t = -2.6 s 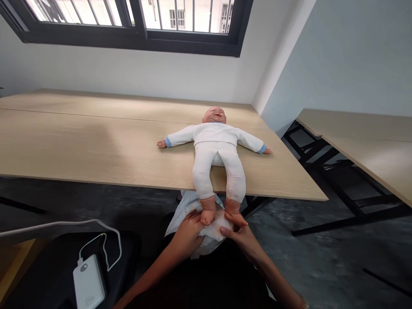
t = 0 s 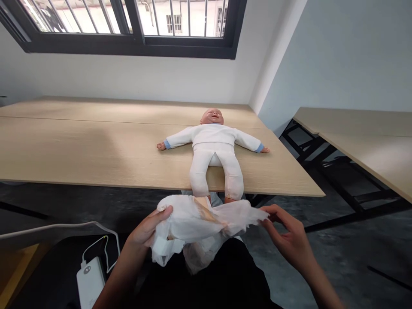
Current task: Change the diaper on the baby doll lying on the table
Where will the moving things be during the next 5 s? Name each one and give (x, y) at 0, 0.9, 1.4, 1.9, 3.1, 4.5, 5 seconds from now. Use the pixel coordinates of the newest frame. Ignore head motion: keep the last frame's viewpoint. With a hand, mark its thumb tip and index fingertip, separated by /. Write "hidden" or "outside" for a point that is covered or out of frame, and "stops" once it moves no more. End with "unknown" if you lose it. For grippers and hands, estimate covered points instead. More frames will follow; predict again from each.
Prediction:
white disposable diaper: (202, 227) (232, 217) (240, 219) (262, 222) (288, 236) hidden hidden
left hand: (170, 209)/(183, 200) (206, 181)/(224, 189) (221, 180)/(240, 190) (245, 165)/(261, 173) (200, 194)/(217, 201) (237, 133)/(260, 128) (220, 150)/(249, 149)
right hand: (261, 217)/(257, 216) (286, 214)/(292, 222) (364, 213)/(307, 183) (284, 239)/(279, 212) (301, 201)/(291, 195) unknown

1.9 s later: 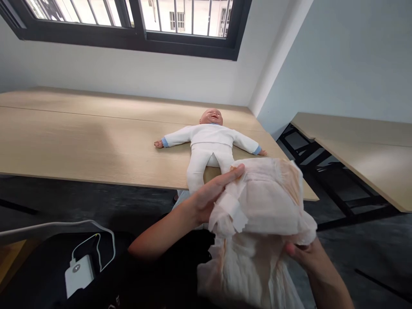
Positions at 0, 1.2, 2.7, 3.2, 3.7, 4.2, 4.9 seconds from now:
white disposable diaper: (257, 225) (281, 239) hidden hidden hidden (212, 176) (210, 188)
left hand: (243, 167)/(258, 176) (197, 194)/(214, 202) (237, 135)/(259, 131) (219, 151)/(248, 151) (226, 163)/(247, 156) (209, 201)/(226, 185) (199, 205)/(195, 208)
right hand: (278, 242)/(274, 215) (296, 204)/(287, 198) unknown

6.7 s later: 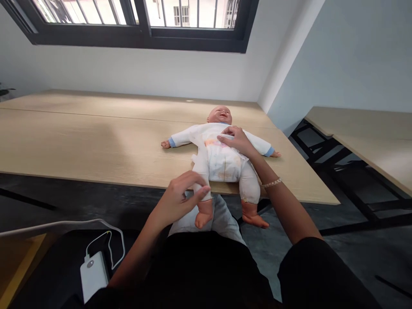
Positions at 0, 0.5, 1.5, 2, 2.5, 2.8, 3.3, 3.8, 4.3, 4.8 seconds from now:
left hand: (213, 188)/(210, 194) (247, 170)/(250, 164) (243, 150)/(240, 153) (243, 152)/(246, 150) (245, 158)/(247, 156) (244, 157)/(241, 156) (248, 146)/(238, 149) (240, 149)/(240, 149) unknown
right hand: (218, 138)/(222, 138) (250, 143)/(250, 146) (256, 150)/(253, 150) (259, 148)/(260, 147) (254, 153)/(259, 151) (262, 148)/(267, 146) (245, 152)/(242, 150) (248, 151)/(250, 154) (254, 147)/(257, 152) (262, 142)/(262, 149)

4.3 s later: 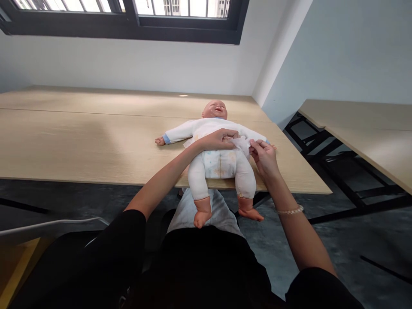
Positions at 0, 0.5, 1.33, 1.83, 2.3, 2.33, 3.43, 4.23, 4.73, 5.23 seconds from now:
right hand: (250, 141)/(253, 146) (257, 135)/(257, 142) (220, 145)/(219, 149) (216, 154)/(212, 150) (218, 154)/(214, 150) (218, 154)/(214, 151) (220, 153)/(215, 151) (225, 151)/(221, 151) stops

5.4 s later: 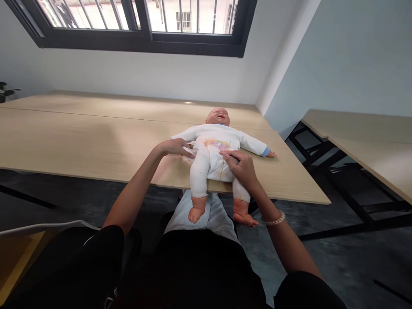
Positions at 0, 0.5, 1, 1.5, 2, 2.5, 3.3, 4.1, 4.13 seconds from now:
left hand: (192, 160)/(187, 155) (197, 148)/(197, 140) (196, 142)/(192, 140) (188, 139)/(184, 137) (181, 145)/(176, 141) (180, 145)/(176, 141) (182, 144)/(175, 140) (191, 121)/(194, 139) (191, 121)/(194, 139)
right hand: (224, 154)/(219, 155) (223, 154)/(219, 154) (223, 154)/(219, 154) (223, 154)/(220, 155) (192, 155)/(192, 159) (188, 147)/(191, 148) (186, 142)/(181, 136) (194, 141)/(188, 143) (195, 141)/(189, 144)

